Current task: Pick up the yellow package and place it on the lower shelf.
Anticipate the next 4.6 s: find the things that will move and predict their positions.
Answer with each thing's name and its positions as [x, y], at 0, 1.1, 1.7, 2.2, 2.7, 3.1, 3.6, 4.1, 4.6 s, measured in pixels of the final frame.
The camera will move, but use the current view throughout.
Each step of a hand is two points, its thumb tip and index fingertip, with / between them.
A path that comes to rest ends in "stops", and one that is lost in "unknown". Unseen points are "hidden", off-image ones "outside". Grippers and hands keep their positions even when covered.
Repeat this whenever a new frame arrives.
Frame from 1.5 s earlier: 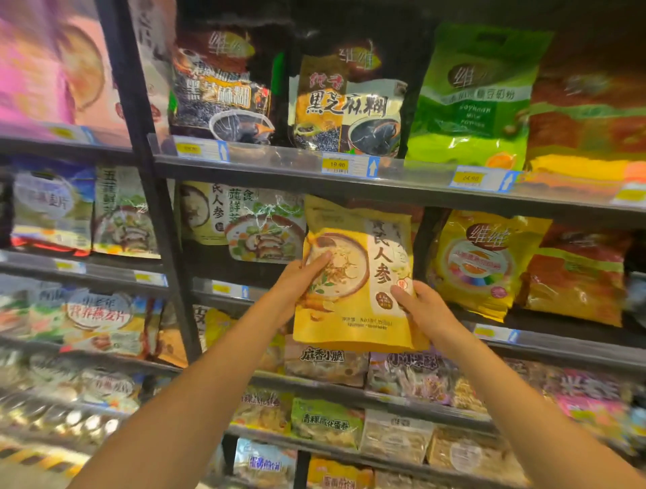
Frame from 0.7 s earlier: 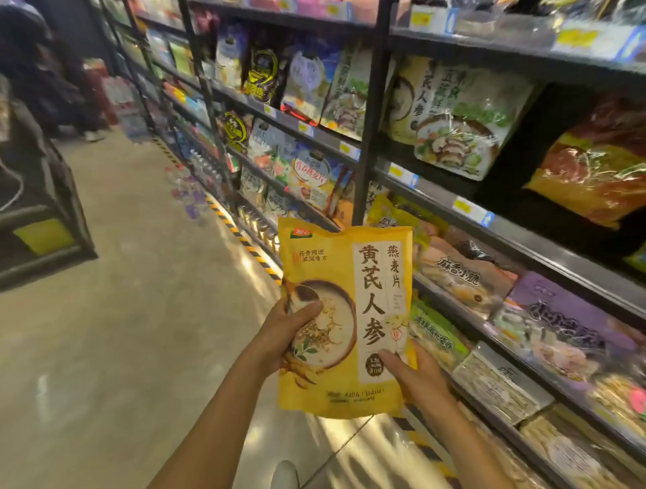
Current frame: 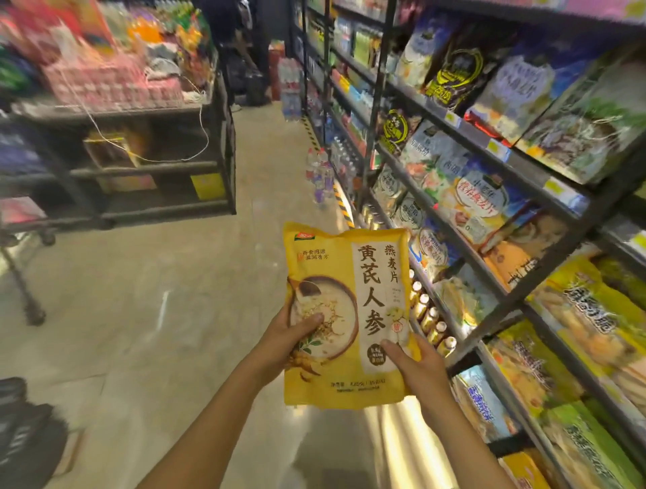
yellow ginseng oatmeal package: [347, 317] [361, 174] [462, 144] [552, 134] [617, 125] [629, 146] [643, 153] outside outside
left hand: [319, 314]/[314, 296] [346, 171]/[344, 169] [449, 135]/[452, 130] [535, 120]/[545, 111] [597, 118]/[578, 122] [606, 150]/[574, 146] [605, 139]/[605, 135] [567, 146]/[589, 131] [568, 150]/[568, 154]
right hand: [377, 339]/[386, 328] [380, 191]/[386, 188] [467, 163]/[479, 165] [543, 157]/[560, 158] [596, 138]/outside [581, 167]/outside [584, 175]/[645, 183] [596, 178]/outside [597, 168]/outside

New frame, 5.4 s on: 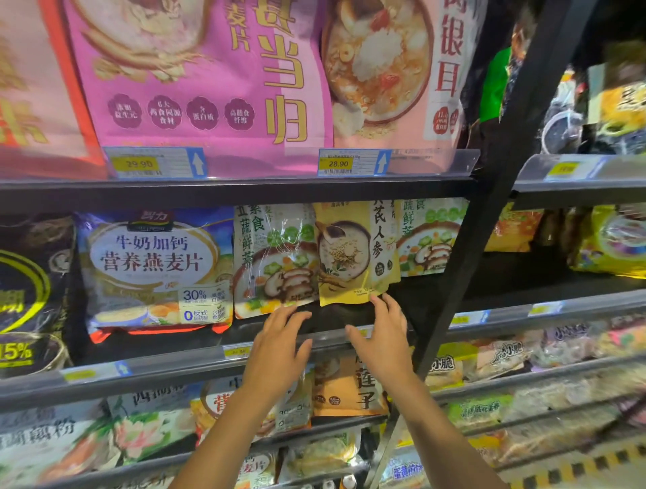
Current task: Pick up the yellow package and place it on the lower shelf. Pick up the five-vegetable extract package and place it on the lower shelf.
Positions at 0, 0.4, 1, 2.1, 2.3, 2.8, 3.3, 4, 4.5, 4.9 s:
white and green five-vegetable oatmeal package: [430, 234] [430, 234] [430, 234] [430, 234] [434, 238] [467, 245] [528, 249] [552, 254] [610, 276] outside
left hand: [311, 339]/[308, 310] [360, 388]/[350, 346] [549, 457]/[525, 401] [484, 286]/[449, 269] [480, 283]/[448, 261] [469, 279]/[434, 258] [506, 279]/[484, 264] [529, 282]/[518, 276] [587, 292]/[557, 286] [626, 417]/[590, 389]
right hand: [350, 326]/[372, 296] [392, 394]/[406, 352] [602, 468]/[606, 410] [476, 271]/[481, 243] [463, 260]/[458, 249] [492, 272]/[486, 259] [559, 277]/[547, 263] [577, 269]/[572, 271] [642, 290]/[619, 293] outside/[635, 404]

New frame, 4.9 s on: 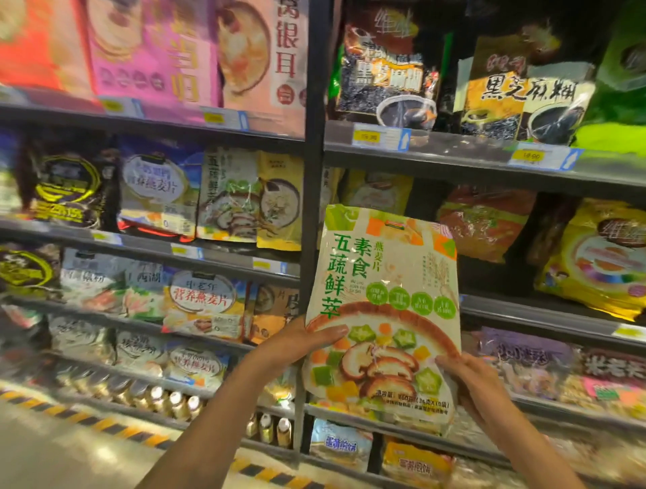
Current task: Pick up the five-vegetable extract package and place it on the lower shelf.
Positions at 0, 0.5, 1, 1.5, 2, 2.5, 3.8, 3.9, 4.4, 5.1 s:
yellow ginseng oatmeal package: [286, 202] [286, 202] [286, 202] [286, 202] [286, 202] [307, 210] [321, 212] stops
white and green five-vegetable oatmeal package: [385, 318] [231, 320] [171, 261] [199, 202] [219, 201] [217, 202] [230, 201] [231, 201] [225, 200] [216, 199]
left hand: [349, 329]/[349, 312] [180, 354]/[187, 332] [127, 278]/[132, 275] [175, 220]/[166, 205] [201, 216]/[189, 210] [196, 219]/[178, 203] [214, 224]/[192, 217] [214, 223]/[192, 218] [203, 226]/[184, 218] [175, 280]/[168, 242]
right hand: [430, 363]/[430, 367] [289, 368]/[293, 361] [213, 297]/[233, 283] [230, 221]/[244, 216] [244, 225]/[259, 228] [272, 226]/[309, 232] [246, 243]/[269, 237] [246, 242]/[269, 238] [243, 243]/[265, 234] [221, 283]/[251, 254]

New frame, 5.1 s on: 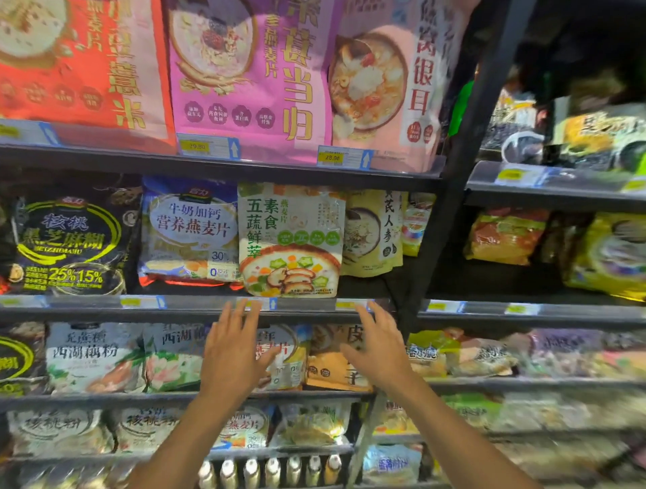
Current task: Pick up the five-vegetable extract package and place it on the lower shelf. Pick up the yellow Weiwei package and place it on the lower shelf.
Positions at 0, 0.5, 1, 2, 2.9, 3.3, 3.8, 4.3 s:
yellow Weiwei soy milk powder package: [611, 255] [611, 255] [611, 255] [611, 255] outside outside outside outside
left hand: [285, 348]/[259, 303] [455, 367]/[437, 312] outside [634, 293]/[607, 258] outside/[608, 270] outside outside outside
right hand: [344, 343]/[363, 302] [513, 384]/[529, 345] outside outside outside outside outside outside

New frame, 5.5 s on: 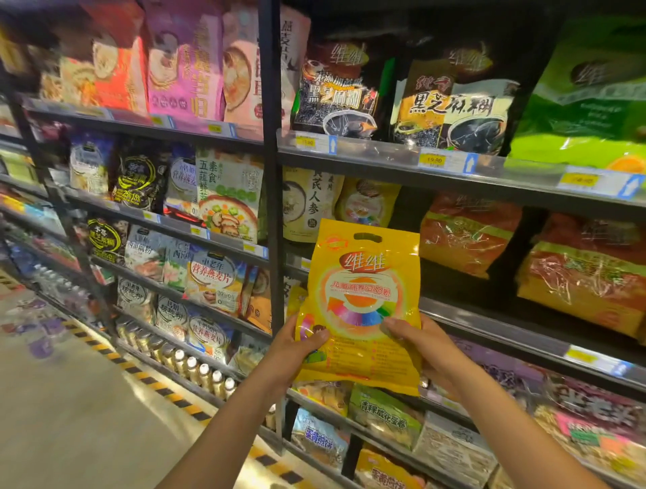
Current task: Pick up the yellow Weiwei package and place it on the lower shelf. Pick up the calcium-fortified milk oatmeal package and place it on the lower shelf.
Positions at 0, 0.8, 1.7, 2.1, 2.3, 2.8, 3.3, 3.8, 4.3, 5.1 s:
yellow Weiwei soy milk powder package: [360, 305] [368, 226] [370, 227] [369, 226] [365, 222] stops
left hand: [334, 331]/[316, 307] [348, 229]/[334, 236] [344, 231]/[338, 228] [344, 240]/[337, 219] [336, 248]/[334, 224] [231, 267]/[229, 233] [109, 262]/[95, 228] [63, 218]/[49, 190] [73, 196]/[60, 176] [76, 168]/[74, 165]
right hand: [384, 324]/[381, 315] [374, 237]/[380, 227] [370, 235]/[383, 229] [374, 240]/[401, 229] [362, 250]/[389, 250] [266, 267]/[278, 233] [153, 248]/[162, 219] [110, 209]/[115, 189] [105, 192]/[110, 177] [92, 188]/[109, 183]

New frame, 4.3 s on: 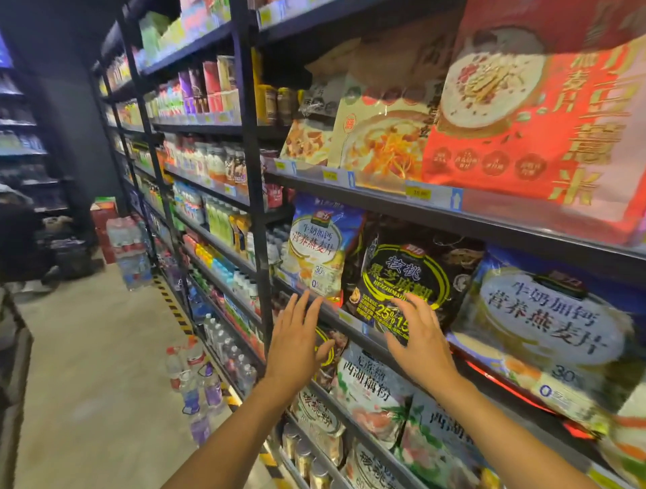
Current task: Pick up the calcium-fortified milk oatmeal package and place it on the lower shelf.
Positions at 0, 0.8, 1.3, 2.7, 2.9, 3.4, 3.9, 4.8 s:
blue calcium milk oatmeal package: [318, 248] [319, 246] [317, 244] [310, 273] [341, 285] [478, 326] [526, 331] [533, 339]
left hand: [333, 333]/[316, 291] [298, 247]/[292, 240] [299, 239]/[294, 239] [281, 271]/[273, 264] [309, 284]/[298, 272] [434, 335]/[420, 296] [476, 333]/[449, 303] [401, 303]/[384, 276]
right hand: [384, 331]/[391, 300] [321, 284]/[340, 275] [323, 272]/[336, 266] [324, 315]/[348, 303] [356, 335]/[380, 325] [513, 392]/[550, 380] [560, 377]/[612, 371] [546, 390]/[620, 400]

